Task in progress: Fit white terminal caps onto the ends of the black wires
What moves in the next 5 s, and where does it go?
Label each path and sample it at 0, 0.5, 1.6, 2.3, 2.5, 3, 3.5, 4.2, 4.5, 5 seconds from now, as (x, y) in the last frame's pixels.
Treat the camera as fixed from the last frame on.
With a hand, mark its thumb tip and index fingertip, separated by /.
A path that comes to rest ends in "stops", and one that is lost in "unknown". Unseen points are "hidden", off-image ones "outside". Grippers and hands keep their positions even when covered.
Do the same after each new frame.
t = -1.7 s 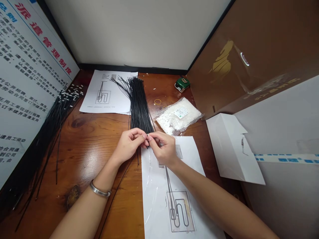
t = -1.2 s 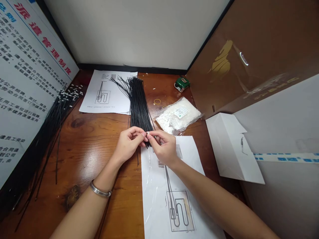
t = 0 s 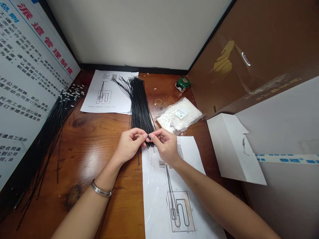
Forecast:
thin black wire: (116, 183) (115, 186) (58, 157) stops
thin black wire: hidden hidden (129, 131) (135, 155) (140, 175) (124, 191) (133, 198) (130, 194) (130, 195) (127, 196)
small white terminal cap: (149, 135) (154, 131) hidden hidden hidden hidden hidden hidden hidden hidden
left hand: (150, 135)/(147, 137) (151, 134)/(149, 129) (117, 134)/(116, 132) (133, 161)/(131, 170) (143, 180)/(136, 189) (140, 156)/(139, 171) (138, 163)/(142, 167) (144, 127)/(144, 125) (148, 127)/(145, 124) (144, 118)/(146, 119)
right hand: (150, 135)/(150, 138) (155, 128)/(155, 130) (138, 150)/(151, 154) (138, 149)/(138, 151) (138, 158)/(139, 165) (143, 166)/(141, 168) (136, 174)/(135, 179) (129, 176)/(130, 178) (128, 171)/(131, 175) (131, 173)/(130, 170)

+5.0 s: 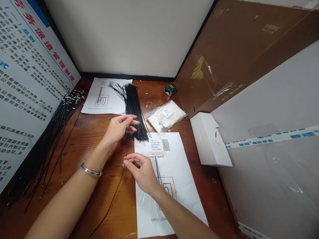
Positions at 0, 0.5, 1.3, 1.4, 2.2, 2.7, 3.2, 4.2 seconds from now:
small white terminal cap: hidden hidden hidden hidden (163, 118) (138, 130) stops
left hand: (135, 116)/(137, 118) (135, 120)/(137, 122) (134, 131)/(136, 131) (134, 131)/(137, 131) (134, 131)/(135, 133) (139, 134)/(138, 134) stops
right hand: (124, 161)/(124, 160) (123, 164)/(122, 164) (164, 122)/(161, 119) (163, 122)/(161, 117) (165, 118)/(165, 118) (141, 134)/(135, 130) (140, 134)/(134, 130) (140, 133)/(137, 132)

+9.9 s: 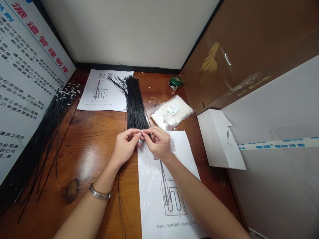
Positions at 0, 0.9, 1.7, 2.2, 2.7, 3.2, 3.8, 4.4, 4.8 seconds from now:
thin black wire: (119, 181) (119, 181) (120, 181) (120, 181) (121, 181) (121, 181) (116, 183) (113, 183) (48, 145)
small white terminal cap: (142, 131) (143, 133) (144, 138) (144, 140) (144, 133) (144, 134) (143, 132) hidden hidden
left hand: (143, 133)/(143, 134) (143, 133)/(142, 135) (145, 138)/(143, 140) (146, 140)/(144, 142) (143, 133)/(142, 135) (144, 135)/(143, 138) (143, 134)/(144, 134) (127, 129)/(126, 128) (55, 109)/(59, 102)
right hand: (145, 133)/(142, 133) (144, 132)/(144, 134) (145, 138)/(147, 140) (144, 139)/(147, 141) (146, 134)/(144, 133) (144, 137)/(143, 134) (179, 120)/(176, 116) (170, 122)/(167, 117) (168, 120)/(166, 119)

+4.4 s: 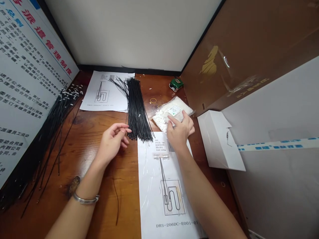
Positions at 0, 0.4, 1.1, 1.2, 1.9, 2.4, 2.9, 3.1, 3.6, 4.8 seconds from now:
thin black wire: (114, 181) (53, 143) hidden hidden hidden hidden hidden hidden hidden hidden
thin black wire: hidden hidden (127, 119) (127, 119) (140, 131) (152, 133) (144, 153) (132, 163) (144, 159) (121, 172)
left hand: (128, 128)/(127, 128) (60, 108)/(63, 102) (126, 123)/(122, 127) (127, 124)/(122, 126) (141, 130)/(137, 140) (141, 134)/(142, 145) (148, 145)/(145, 144) (153, 153)/(148, 155) (153, 145)/(150, 149) (148, 139)/(147, 145)
right hand: (170, 122)/(167, 118) (168, 120)/(167, 120) (169, 118)/(167, 118) (168, 118)/(165, 118) (148, 134)/(144, 133) (158, 127)/(158, 129) (158, 135)/(159, 137) (157, 128)/(159, 129) (160, 122)/(163, 122) (158, 125)/(159, 127)

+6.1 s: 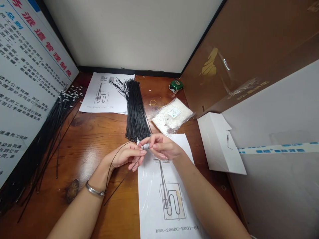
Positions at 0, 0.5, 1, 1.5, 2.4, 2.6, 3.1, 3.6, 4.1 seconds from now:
thin black wire: (112, 161) (147, 160) (140, 159) (132, 174) (114, 181) stops
small white terminal cap: hidden hidden hidden hidden (148, 124) (151, 127) (148, 131) (145, 133) (145, 132)
left hand: (149, 153)/(139, 166) (149, 168)/(150, 177) (149, 149)/(151, 155) (149, 145)/(147, 151) (146, 136)/(145, 137) (146, 137)/(145, 137) (148, 138)/(147, 138) (147, 136)/(145, 140) (146, 136)/(143, 138)
right hand: (152, 145)/(152, 147) (165, 133)/(164, 134) (157, 137)/(156, 138) (155, 138)/(154, 138) (155, 129)/(154, 128) (153, 128)/(152, 127) (151, 131)/(148, 131) (147, 134)/(146, 134) (148, 134)/(145, 129)

